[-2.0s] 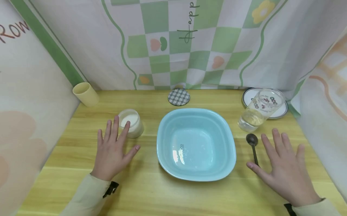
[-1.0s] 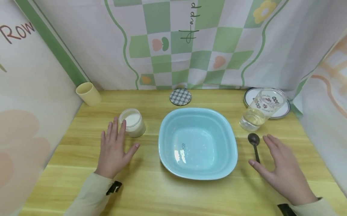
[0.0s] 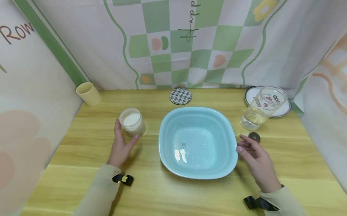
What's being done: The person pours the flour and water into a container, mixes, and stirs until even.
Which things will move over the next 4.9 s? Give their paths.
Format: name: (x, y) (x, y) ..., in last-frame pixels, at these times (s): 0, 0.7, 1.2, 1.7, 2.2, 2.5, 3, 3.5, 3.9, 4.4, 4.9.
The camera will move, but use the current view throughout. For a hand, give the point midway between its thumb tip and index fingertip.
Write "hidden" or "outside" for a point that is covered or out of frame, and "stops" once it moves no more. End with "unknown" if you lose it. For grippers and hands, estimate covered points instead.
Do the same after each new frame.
small clear jar of flour: (133, 122) (132, 122) (132, 122) (132, 122) (134, 125) (135, 124) (140, 121) (155, 120) (167, 122) (181, 126) (185, 129)
left hand: (134, 127) (135, 123) (137, 121) (139, 122) (142, 124) (143, 123) (149, 122) (163, 122) (176, 124) (190, 128) (193, 130)
right hand: (246, 141) (238, 133) (237, 130) stops

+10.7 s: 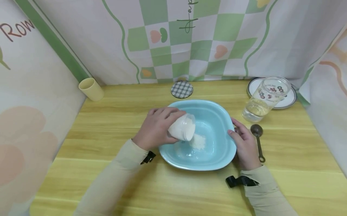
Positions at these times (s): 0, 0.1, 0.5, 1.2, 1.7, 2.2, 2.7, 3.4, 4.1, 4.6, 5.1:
small clear jar of flour: (182, 127) (183, 128) (186, 130) (184, 128) (181, 123) (166, 113) (143, 106) (133, 112) (133, 115) stops
left hand: (190, 127) (191, 128) (195, 129) (193, 128) (188, 123) (173, 115) (152, 108) (142, 112) (140, 114) (140, 115) (134, 114)

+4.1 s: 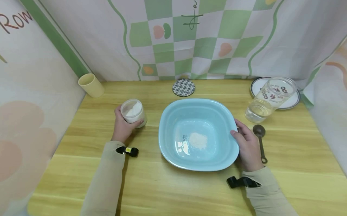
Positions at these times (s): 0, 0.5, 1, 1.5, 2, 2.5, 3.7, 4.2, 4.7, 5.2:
left hand: (141, 112) (141, 113) (135, 111) (134, 111) (148, 116) (161, 120) (169, 117) stops
right hand: (240, 123) (239, 124) (240, 124) (244, 123) (250, 123) (267, 118) (277, 99) (273, 99) stops

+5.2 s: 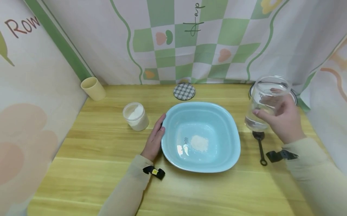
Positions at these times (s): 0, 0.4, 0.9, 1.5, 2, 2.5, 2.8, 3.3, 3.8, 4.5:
tall clear water glass: (267, 104) (263, 110) (258, 121) (253, 127) (251, 128) (248, 129) (247, 129) (245, 130) (244, 131) (240, 129)
right hand: (269, 101) (265, 109) (261, 120) (257, 126) (257, 128) (254, 131) (252, 132) (251, 133) (251, 134) (247, 132)

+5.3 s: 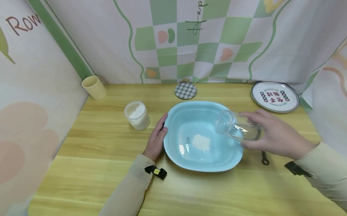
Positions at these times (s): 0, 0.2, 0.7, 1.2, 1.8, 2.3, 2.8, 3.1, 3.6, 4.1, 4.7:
tall clear water glass: (240, 127) (238, 127) (236, 126) (236, 125) (235, 125) (234, 125) (234, 125) stops

